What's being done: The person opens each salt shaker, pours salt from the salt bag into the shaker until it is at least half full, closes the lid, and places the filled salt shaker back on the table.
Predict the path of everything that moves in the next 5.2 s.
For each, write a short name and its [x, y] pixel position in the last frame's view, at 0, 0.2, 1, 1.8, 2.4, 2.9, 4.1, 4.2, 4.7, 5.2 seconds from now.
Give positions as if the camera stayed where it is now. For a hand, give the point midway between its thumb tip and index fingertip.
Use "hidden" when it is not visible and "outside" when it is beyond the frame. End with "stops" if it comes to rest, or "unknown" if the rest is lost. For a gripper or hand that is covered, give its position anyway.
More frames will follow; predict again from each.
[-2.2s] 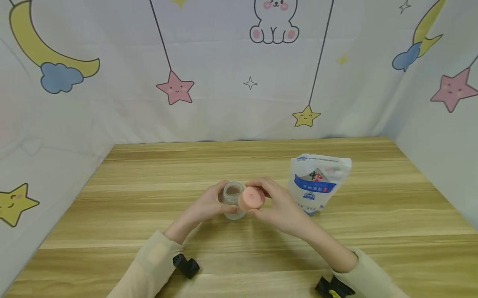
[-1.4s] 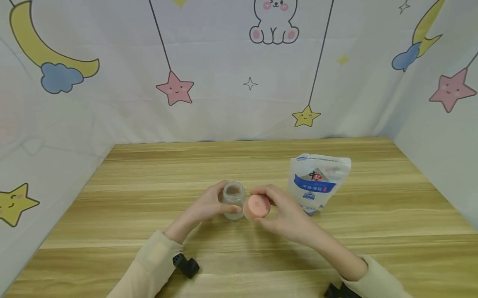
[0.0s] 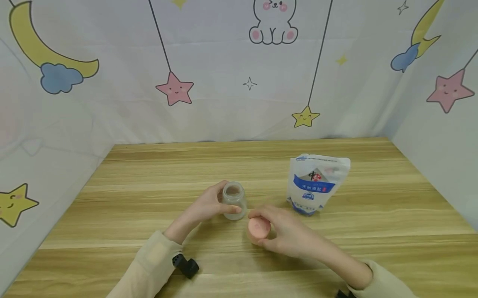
pink salt shaker lid: [258, 228] [258, 231] [259, 239] stops
left hand: [236, 198] [236, 198] [236, 198] [237, 198] [237, 199] [237, 198] [237, 193] [237, 192] [237, 190] [237, 188]
right hand: [249, 228] [248, 231] [249, 238] [250, 242] [251, 243] [251, 242] [248, 233] [249, 232] [252, 225] [262, 221]

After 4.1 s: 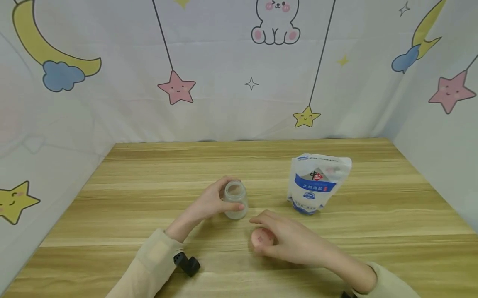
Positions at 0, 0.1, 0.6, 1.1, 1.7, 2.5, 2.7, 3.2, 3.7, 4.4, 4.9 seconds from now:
left hand: [238, 192] [238, 191] [238, 190] [238, 187] [238, 185] [239, 182] [239, 180] [240, 179] [243, 179] [249, 178] [257, 178]
right hand: [249, 232] [250, 230] [254, 224] [263, 220] [271, 220] [285, 224] [289, 224] [299, 223] [307, 221] [315, 216] [321, 213]

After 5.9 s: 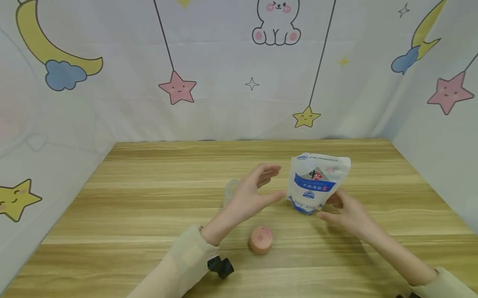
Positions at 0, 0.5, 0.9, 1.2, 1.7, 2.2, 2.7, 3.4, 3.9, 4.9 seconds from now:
white and blue salt bag: [315, 183] [316, 182] [315, 182] [316, 183] [316, 183] [316, 183] [316, 183] [316, 183] [316, 183] [306, 179]
right hand: [313, 201] [310, 198] [309, 197] [308, 197] [305, 199] [303, 199] [301, 198] [302, 198] [304, 198] [301, 202]

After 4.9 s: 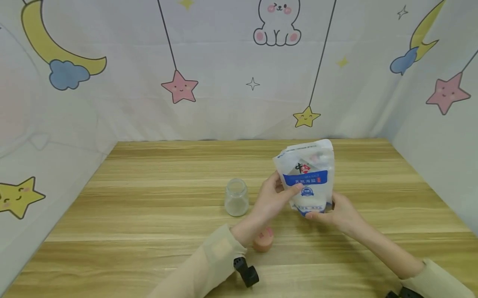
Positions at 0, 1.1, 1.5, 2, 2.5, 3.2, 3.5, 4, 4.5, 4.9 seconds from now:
white and blue salt bag: [307, 178] [300, 177] [297, 174] [295, 174] [293, 175] [289, 176] [288, 176] [285, 174] stops
left hand: [293, 175] [287, 177] [285, 176] [283, 176] [280, 177] [277, 180] stops
right hand: [302, 201] [306, 201] [310, 196] [312, 196] [312, 194] [310, 192] [310, 190] [306, 191] stops

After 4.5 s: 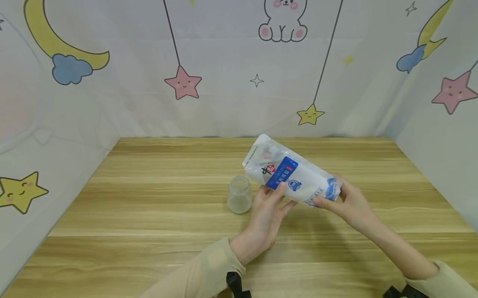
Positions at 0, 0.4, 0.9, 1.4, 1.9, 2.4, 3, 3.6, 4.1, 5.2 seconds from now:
white and blue salt bag: [288, 173] [288, 174] [287, 173] [285, 173] [284, 172] [282, 171] [281, 171] [280, 169] stops
right hand: [310, 188] [310, 187] [309, 187] [308, 188] [308, 187] [307, 182] [306, 179] [305, 177] [303, 176] [302, 174]

